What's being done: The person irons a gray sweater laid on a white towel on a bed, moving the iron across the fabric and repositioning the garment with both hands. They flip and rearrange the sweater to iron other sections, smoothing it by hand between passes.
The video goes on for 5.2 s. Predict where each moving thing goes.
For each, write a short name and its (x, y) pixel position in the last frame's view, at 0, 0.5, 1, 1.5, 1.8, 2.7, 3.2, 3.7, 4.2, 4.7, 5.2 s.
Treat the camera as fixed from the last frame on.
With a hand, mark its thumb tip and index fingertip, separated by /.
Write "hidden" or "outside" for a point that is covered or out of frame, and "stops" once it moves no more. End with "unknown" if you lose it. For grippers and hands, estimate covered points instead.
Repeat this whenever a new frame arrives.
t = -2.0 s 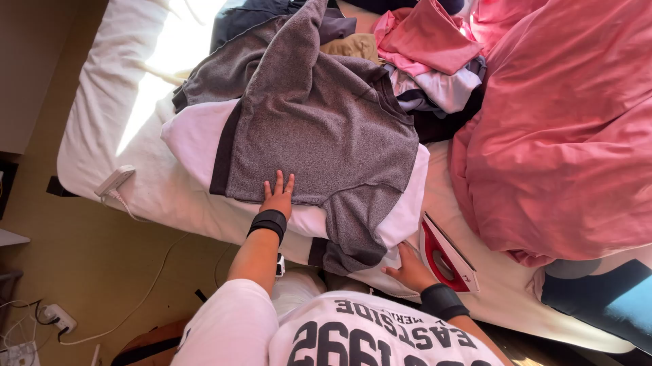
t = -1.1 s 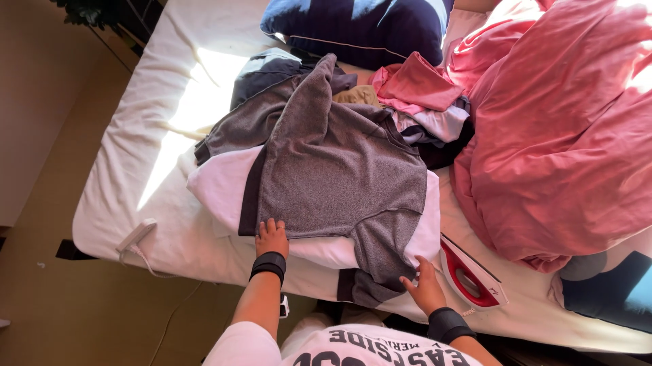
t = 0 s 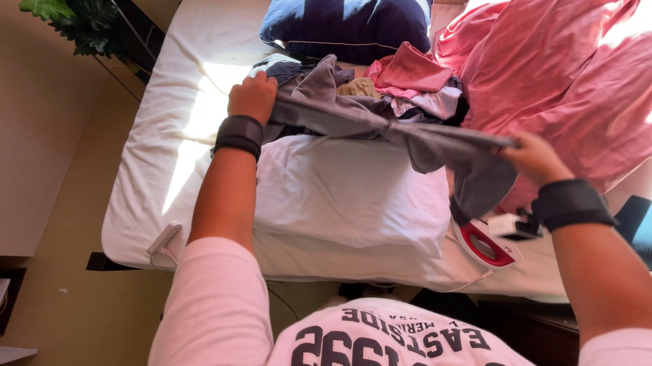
gray sweater: (362, 124) (392, 156) (351, 202) (361, 192) (354, 188) (350, 194) (352, 195) (359, 189) (361, 195) (361, 195) (358, 200)
left hand: (267, 88)/(269, 89) (285, 135)/(278, 141) (291, 279)/(295, 265) (308, 204)/(300, 195) (306, 178)/(287, 173) (262, 165)/(260, 168) (291, 173)/(275, 184) (288, 157)/(267, 162) (295, 208)/(280, 212) (295, 223)/(277, 222) (269, 224)/(259, 226)
right hand: (495, 152)/(499, 150) (578, 222)/(584, 219) (457, 343)/(460, 341) (440, 236)/(440, 231) (414, 163)/(420, 158) (416, 144)/(415, 136) (407, 148)/(413, 149) (438, 135)/(441, 131) (434, 243)/(445, 236) (430, 257)/(446, 255) (455, 271)/(464, 277)

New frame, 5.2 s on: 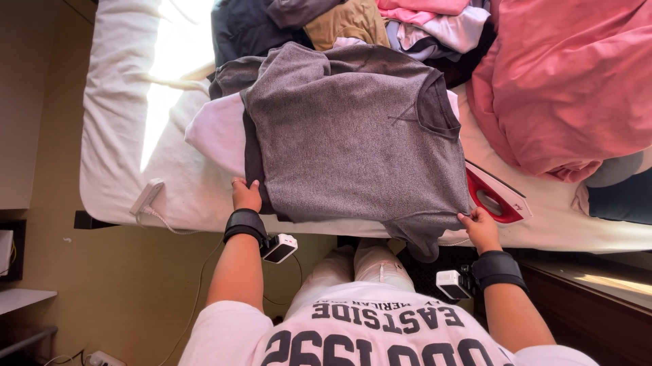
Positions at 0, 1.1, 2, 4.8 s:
gray sweater: (351, 142) (355, 130) (355, 130) (336, 132)
red and white iron: (496, 196) (496, 196) (509, 277) hidden
left hand: (256, 179)/(245, 182) (321, 188)/(306, 154) (316, 184)/(308, 154) (436, 211)/(433, 204)
right hand: (458, 213)/(467, 218) (463, 210)/(473, 197) (484, 293)/(494, 291) unknown

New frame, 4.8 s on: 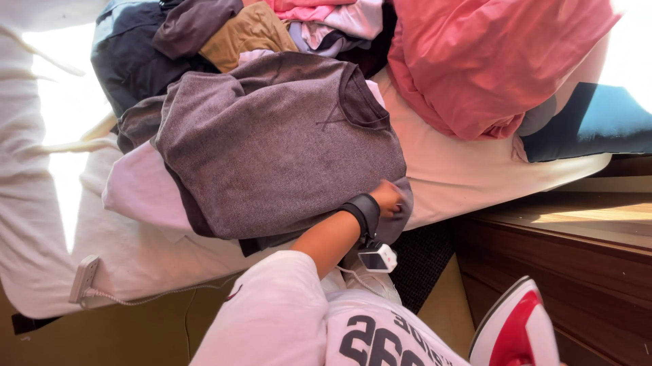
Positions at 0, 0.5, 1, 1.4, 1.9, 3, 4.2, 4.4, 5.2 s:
gray sweater: (280, 153) (283, 145) (285, 148) (277, 147) (287, 155) (285, 141) (285, 141) (285, 141) (267, 136)
red and white iron: hidden (473, 217) (472, 217) (501, 252) (484, 235) (369, 148) (375, 120) (345, 153) (303, 167)
left hand: (396, 203)/(392, 197) (332, 205)/(327, 197) (360, 232)/(369, 228) (377, 264)/(381, 255) (372, 239)/(378, 234) (297, 197)/(264, 168) (301, 196)/(269, 167) (301, 197)/(270, 169) (225, 190)/(209, 198)

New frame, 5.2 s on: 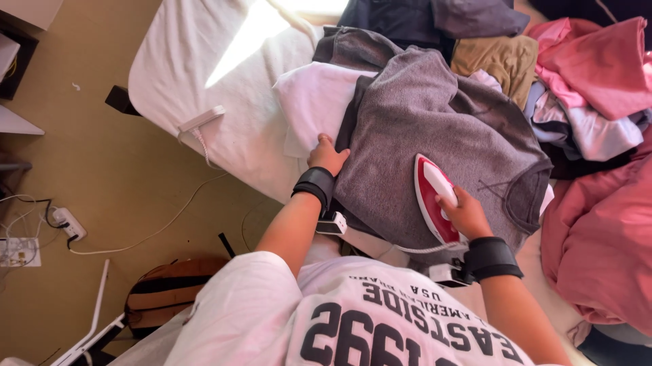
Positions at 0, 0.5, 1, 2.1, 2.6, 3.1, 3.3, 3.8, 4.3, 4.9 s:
gray sweater: (433, 147) (426, 136) (417, 129) (421, 121) (419, 121) (415, 140) stops
red and white iron: (436, 198) (400, 172) (391, 186) (345, 140) (358, 155) (415, 173) (458, 171) (445, 201) (479, 186) (414, 217)
left hand: (352, 149)/(330, 141) (333, 138)/(326, 134) (336, 146)/(331, 140) (329, 163)/(322, 160) (330, 175)/(318, 168) (367, 180)/(363, 144) (369, 184)/(366, 147) (393, 185)/(390, 143) (390, 188)/(388, 143) (382, 161)/(386, 146)
right hand: (436, 199)/(448, 203) (406, 175)/(413, 173) (395, 190)/(397, 173) (335, 138)/(354, 134) (358, 155)/(370, 149) (413, 169)/(430, 172) (459, 163)/(474, 176) (450, 198)/(461, 207) (482, 178)/(490, 193) (416, 226)/(423, 215)

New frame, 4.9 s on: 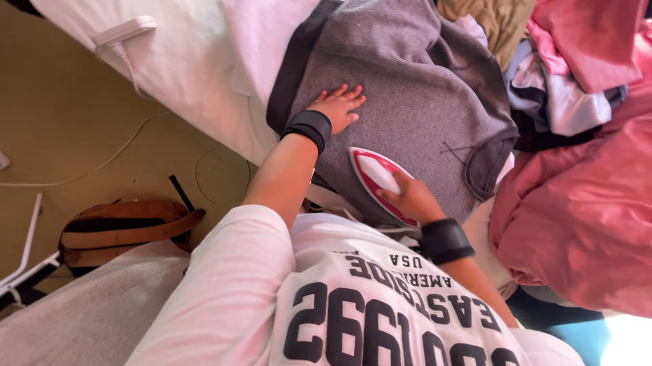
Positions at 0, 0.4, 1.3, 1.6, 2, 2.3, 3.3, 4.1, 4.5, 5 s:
gray sweater: (397, 107) (397, 107) (397, 107) (397, 107) (397, 107) (397, 107) (404, 132) (395, 145) (414, 142) (404, 148)
red and white iron: (382, 183) (405, 196) (470, 209) (466, 206) (470, 241) (489, 284) (473, 275) stops
left hand: (356, 117)/(364, 100) (356, 117)/(361, 100) (354, 114)/(365, 96) (353, 114)/(365, 95) (353, 116)/(368, 95) (350, 123)/(367, 95) (286, 116)/(254, 86) (279, 115)/(268, 94) (312, 51)/(303, 27) (284, 139)/(277, 115)
right hand: (383, 192)/(392, 181) (396, 198)/(407, 188) (460, 203)/(468, 221) (459, 201)/(471, 220) (464, 246)/(465, 252) (468, 288)/(472, 297) (406, 245)/(419, 239) (426, 251)/(428, 247) (467, 245)/(468, 245) (385, 273)/(392, 261)

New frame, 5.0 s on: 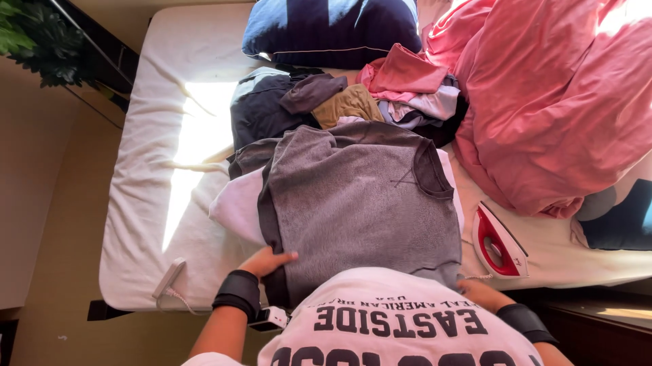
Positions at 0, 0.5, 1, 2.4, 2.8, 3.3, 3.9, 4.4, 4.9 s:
gray sweater: (357, 203) (358, 201) (417, 71) (357, 205) (356, 212) (351, 205) (347, 202) (345, 192) (343, 190)
left hand: (296, 254)/(287, 249) (284, 241)/(284, 239) outside (289, 271)/(277, 268) (279, 226)/(263, 228) (279, 218)/(273, 226) (251, 227)/(242, 231) (261, 210)/(250, 205) (321, 222)/(298, 184)
right hand: (449, 295)/(448, 284) (458, 269)/(454, 266) (647, 112)/(648, 104) (480, 320)/(475, 312) (452, 217)/(452, 213) (417, 166)/(426, 159) (424, 162)/(429, 160) (420, 162)/(429, 149) (392, 200)/(384, 167)

